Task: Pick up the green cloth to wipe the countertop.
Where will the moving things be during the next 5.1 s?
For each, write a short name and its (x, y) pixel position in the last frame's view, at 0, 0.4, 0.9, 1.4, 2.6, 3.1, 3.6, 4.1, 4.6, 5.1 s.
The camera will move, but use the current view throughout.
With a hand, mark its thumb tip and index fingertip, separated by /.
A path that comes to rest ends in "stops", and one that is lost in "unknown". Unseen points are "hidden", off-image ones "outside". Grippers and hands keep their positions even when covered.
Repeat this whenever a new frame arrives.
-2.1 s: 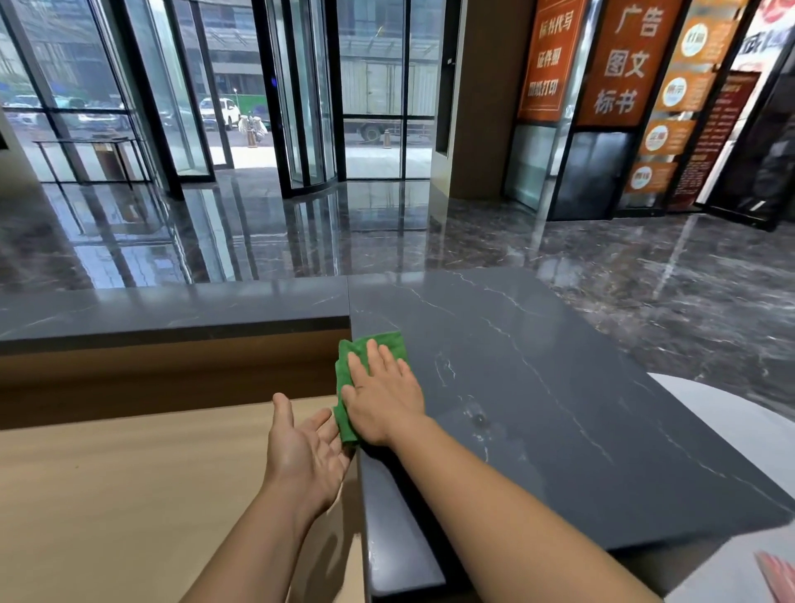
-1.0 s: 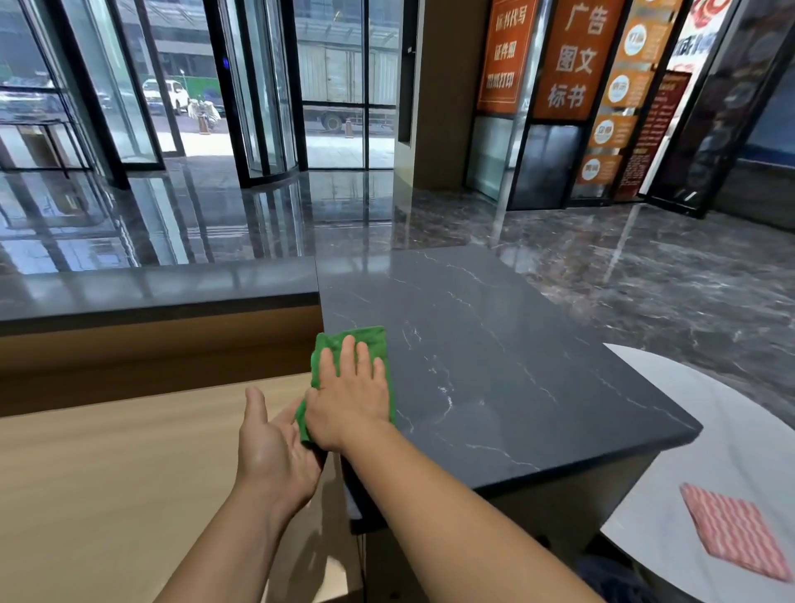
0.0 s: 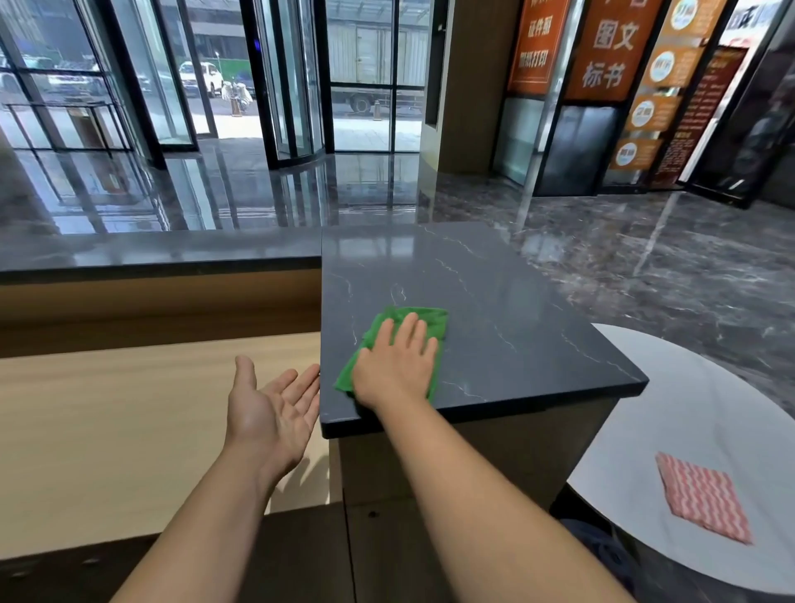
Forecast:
green cloth: (395, 351) (379, 363) (514, 355) (345, 397) (286, 277) (316, 279) (316, 299) (315, 346) (321, 416) (349, 412)
left hand: (249, 352)/(300, 367) (246, 357)/(301, 374) (242, 377)/(297, 390) (232, 377)/(290, 393) (264, 272)/(268, 255) (308, 291)/(323, 264) (305, 313)/(321, 287) (302, 356)/(322, 333) (305, 409)/(319, 395) (345, 432)/(344, 379)
right hand: (370, 344)/(395, 312) (366, 361)/(367, 326) (491, 355)/(504, 328) (318, 404)/(330, 353) (314, 269)/(303, 258) (328, 268)/(318, 261) (328, 279)/(320, 278) (330, 324)/(319, 318) (350, 391)/(325, 383) (399, 447)/(368, 418)

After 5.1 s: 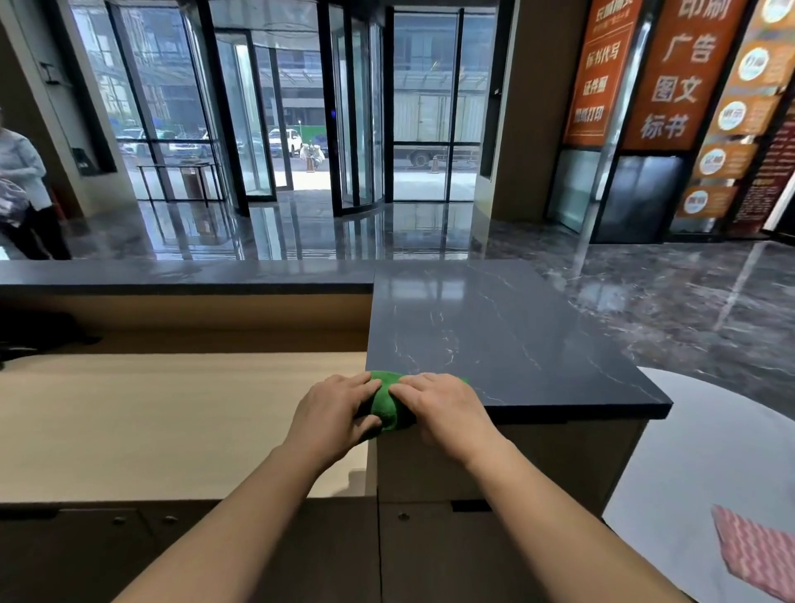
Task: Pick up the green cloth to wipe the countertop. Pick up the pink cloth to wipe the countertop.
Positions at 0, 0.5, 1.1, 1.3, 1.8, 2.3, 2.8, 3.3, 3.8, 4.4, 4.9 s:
green cloth: (386, 399) (416, 399) (534, 398) (584, 399) (667, 404) (778, 444) (741, 453) (707, 510) (672, 503) stops
left hand: (382, 415)/(385, 373) (397, 438)/(402, 399) (507, 440)/(509, 409) (556, 437)/(551, 415) (628, 426)/(632, 414) (755, 430)/(744, 430) (751, 461)/(742, 466) (700, 485)/(706, 489) (660, 490)/(647, 461) (663, 505)/(675, 478) (699, 525)/(719, 495)
right hand: (426, 435)/(401, 406) (450, 433)/(425, 408) (572, 443)/(545, 413) (620, 451)/(593, 416) (710, 438)/(676, 414) outside/(789, 445) (770, 490)/(755, 483) (718, 492)/(709, 492) (680, 492)/(676, 478) (714, 532)/(704, 507) (736, 537)/(748, 508)

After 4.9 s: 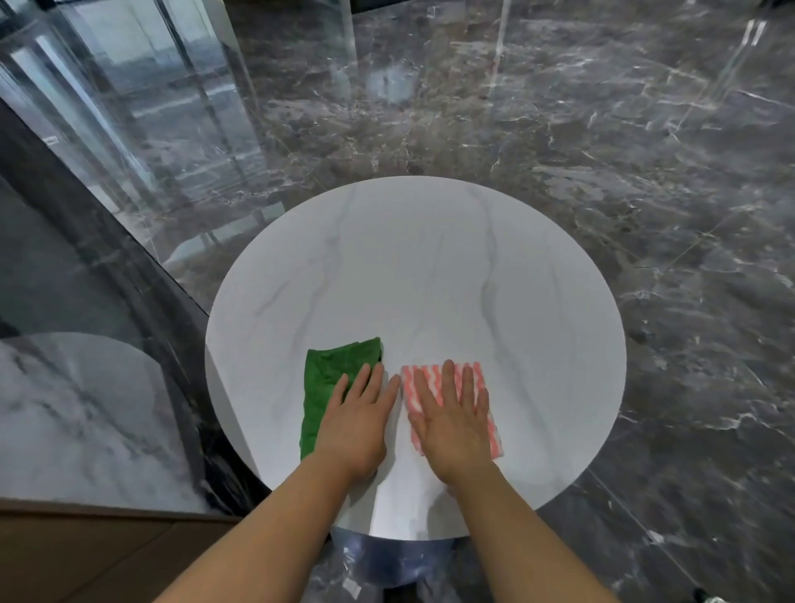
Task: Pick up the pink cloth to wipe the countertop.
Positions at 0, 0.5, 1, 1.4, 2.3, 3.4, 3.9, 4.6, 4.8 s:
pink and white striped cloth: (448, 409) (465, 372) (430, 242) outside hidden hidden outside outside outside
left hand: (374, 415)/(393, 361) (374, 389)/(402, 328) (308, 260)/(297, 237) outside unknown
right hand: (415, 403)/(426, 358) (447, 397)/(430, 339) (450, 283)/(368, 217) (149, 120)/(9, 65) unknown

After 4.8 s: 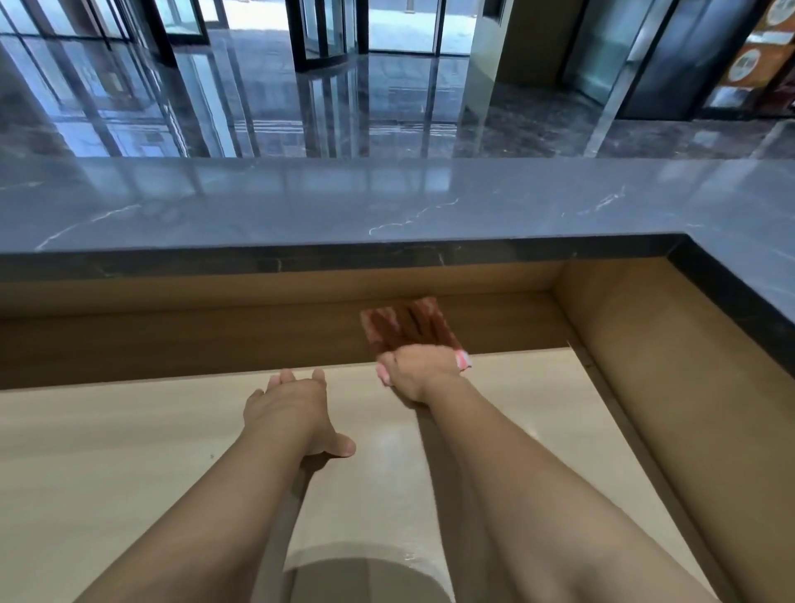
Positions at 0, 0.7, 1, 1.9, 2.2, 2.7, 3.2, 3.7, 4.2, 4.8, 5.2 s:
pink and white striped cloth: (415, 339) (425, 329) (397, 330) (366, 410) (517, 395) (506, 429) (454, 456) (597, 476) (382, 601) (677, 586) outside
left hand: (356, 443)/(320, 363) (355, 442)/(319, 358) (354, 442)/(317, 359) (349, 459)/(313, 383) (369, 495)/(337, 409) (360, 564)/(332, 478) (362, 593)/(329, 494) (366, 584)/(328, 489) outside/(326, 599) outside outside
right hand: (378, 350)/(378, 329) (463, 324)/(451, 299) (371, 338)/(376, 298) (318, 426)/(318, 374) (477, 410)/(467, 363) (467, 410)/(482, 368) (409, 468)/(403, 413) (554, 456)/(569, 408) outside/(321, 546) (618, 561)/(628, 496) outside/(381, 597)

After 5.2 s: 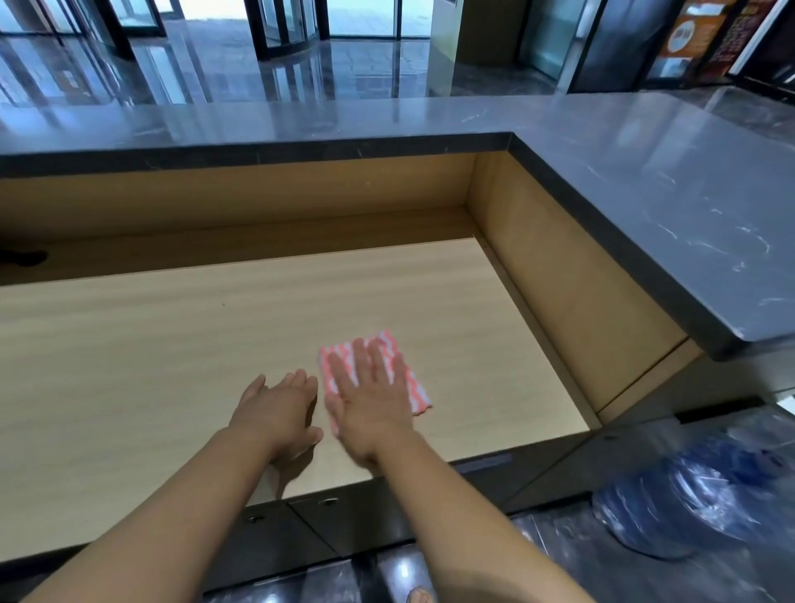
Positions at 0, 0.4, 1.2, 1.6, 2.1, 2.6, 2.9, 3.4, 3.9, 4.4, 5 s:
pink and white striped cloth: (371, 379) (467, 375) (362, 430) (516, 407) (467, 405) (334, 390) (333, 331) (293, 264) (107, 263) (299, 241) (131, 281)
left hand: (323, 422)/(319, 375) (322, 424)/(316, 375) (282, 426)/(287, 382) (270, 438)/(273, 419) (254, 435)/(270, 426) (200, 384)/(225, 364) (153, 338)/(181, 324) (102, 302)/(101, 289) (94, 306)/(101, 293) (90, 306)/(99, 294) (47, 336)/(65, 337)
right hand: (332, 388)/(333, 344) (432, 376)/(432, 336) (317, 435)/(328, 387) (481, 395)/(483, 354) (425, 395)/(443, 353) (296, 400)/(296, 355) (301, 331)/(312, 294) (259, 261)/(280, 261) (79, 280)/(89, 284) (279, 249)/(287, 224) (89, 296)/(105, 271)

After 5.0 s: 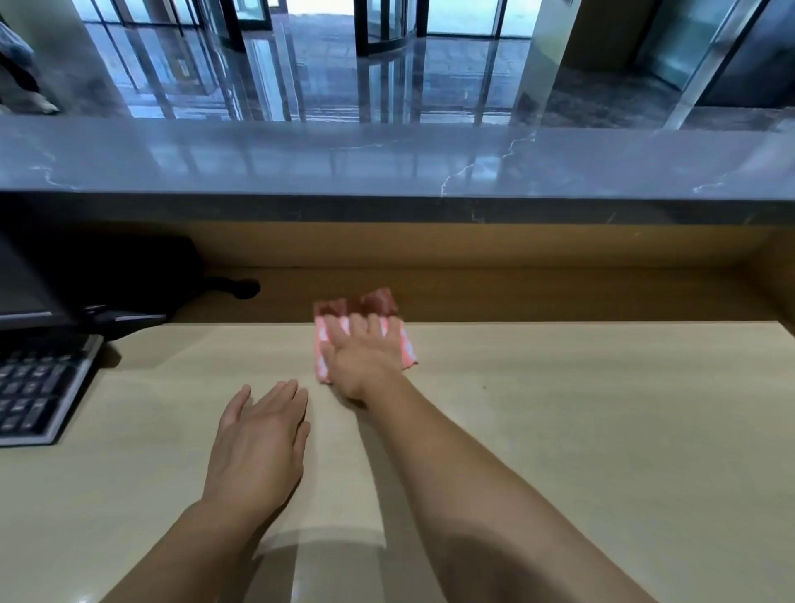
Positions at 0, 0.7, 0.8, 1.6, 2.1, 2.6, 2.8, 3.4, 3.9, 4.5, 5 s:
pink and white striped cloth: (361, 336) (564, 350) (567, 351) (319, 422) (596, 410) (566, 427) (424, 439) (373, 489) (656, 513) outside (476, 598)
left hand: (301, 415)/(309, 410) (333, 474)/(325, 476) (340, 472)/(337, 455) (279, 559)/(303, 555) (337, 574)/(336, 542) (320, 589)/(340, 513) outside/(307, 545) outside outside outside outside
right hand: (323, 353)/(331, 318) (530, 344)/(532, 315) (534, 343)/(539, 315) (277, 443)/(271, 393) (555, 406)/(559, 362) (524, 414)/(538, 373) (382, 442)/(390, 387) (325, 515)/(321, 446) (607, 502)/(620, 446) outside/(201, 552) outside/(428, 523)

